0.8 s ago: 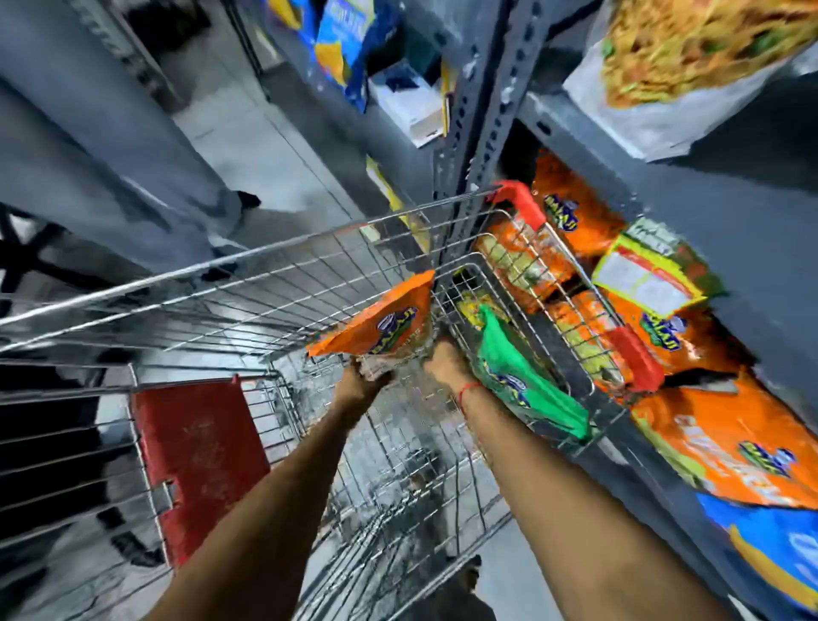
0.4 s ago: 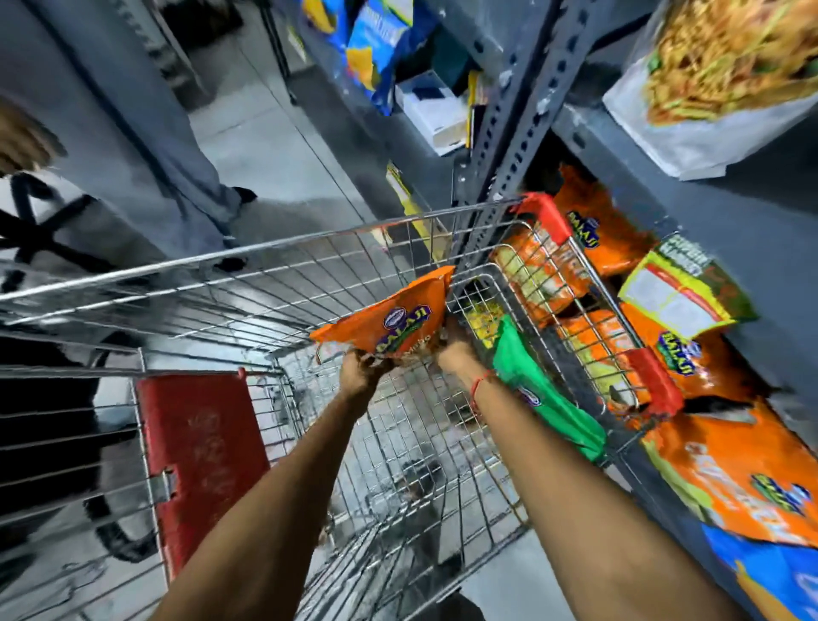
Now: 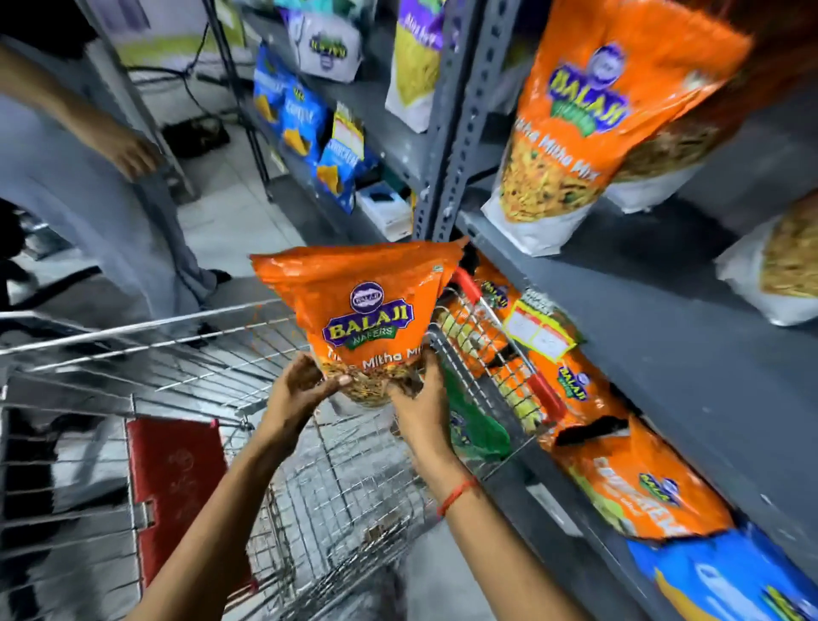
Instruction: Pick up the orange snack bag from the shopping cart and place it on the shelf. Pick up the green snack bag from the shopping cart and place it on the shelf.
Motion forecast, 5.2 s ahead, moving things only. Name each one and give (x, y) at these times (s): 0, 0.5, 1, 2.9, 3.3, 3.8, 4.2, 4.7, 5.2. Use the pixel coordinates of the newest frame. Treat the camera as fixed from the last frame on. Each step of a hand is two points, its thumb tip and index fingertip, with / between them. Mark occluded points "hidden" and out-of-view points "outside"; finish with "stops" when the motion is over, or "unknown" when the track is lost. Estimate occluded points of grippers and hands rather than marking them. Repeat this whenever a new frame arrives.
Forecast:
orange Balaji Tikha Mitha Mix snack bag: (367, 320) (711, 285) outside outside stops
green Balaji Ratlami Sev snack bag: (469, 420) (469, 420) (469, 420) (459, 353) (518, 295) outside outside outside outside
left hand: (346, 383)/(339, 359) (595, 343)/(597, 322) (724, 322)/(744, 307) (423, 395)/(408, 375) (487, 376)/(467, 349) (791, 550)/(796, 491) outside outside outside
right hand: (380, 385)/(408, 343) (669, 382)/(737, 341) (791, 370)/outside (467, 402)/(472, 379) (512, 411)/(539, 369) outside outside outside outside

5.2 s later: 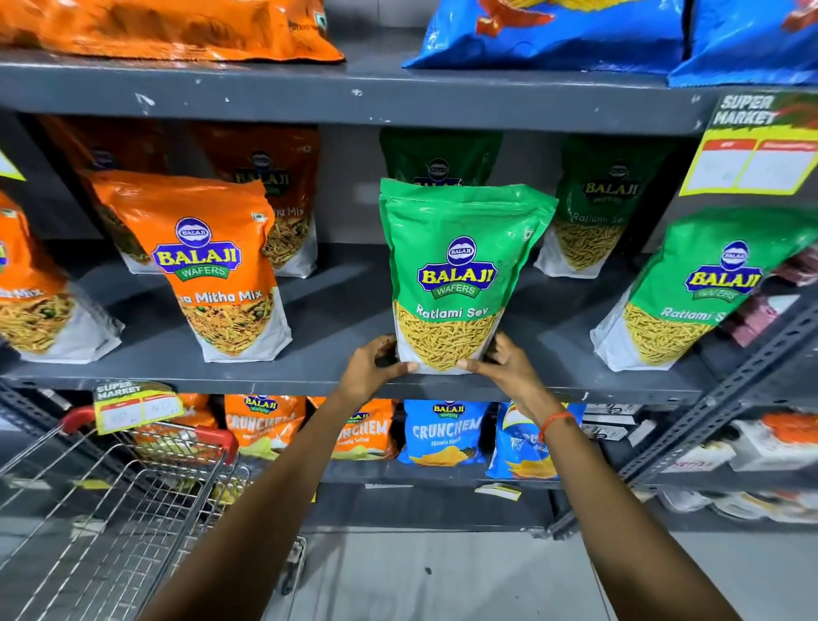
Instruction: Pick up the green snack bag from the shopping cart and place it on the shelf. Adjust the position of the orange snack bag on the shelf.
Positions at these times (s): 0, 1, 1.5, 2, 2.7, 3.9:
orange Balaji Tikha Mitha Mix snack bag: (206, 265) (206, 265) (206, 265) (230, 266) (212, 271) (226, 271)
left hand: (415, 368)/(406, 346) (416, 373)/(402, 339) (327, 321)/(284, 276) (210, 342)/(202, 317) (168, 302)/(171, 285) (205, 341)/(201, 307)
right hand: (460, 366)/(469, 334) (447, 363)/(474, 332) (388, 303)/(434, 268) (247, 349)/(282, 300) (257, 307)/(255, 303) (234, 349)/(265, 310)

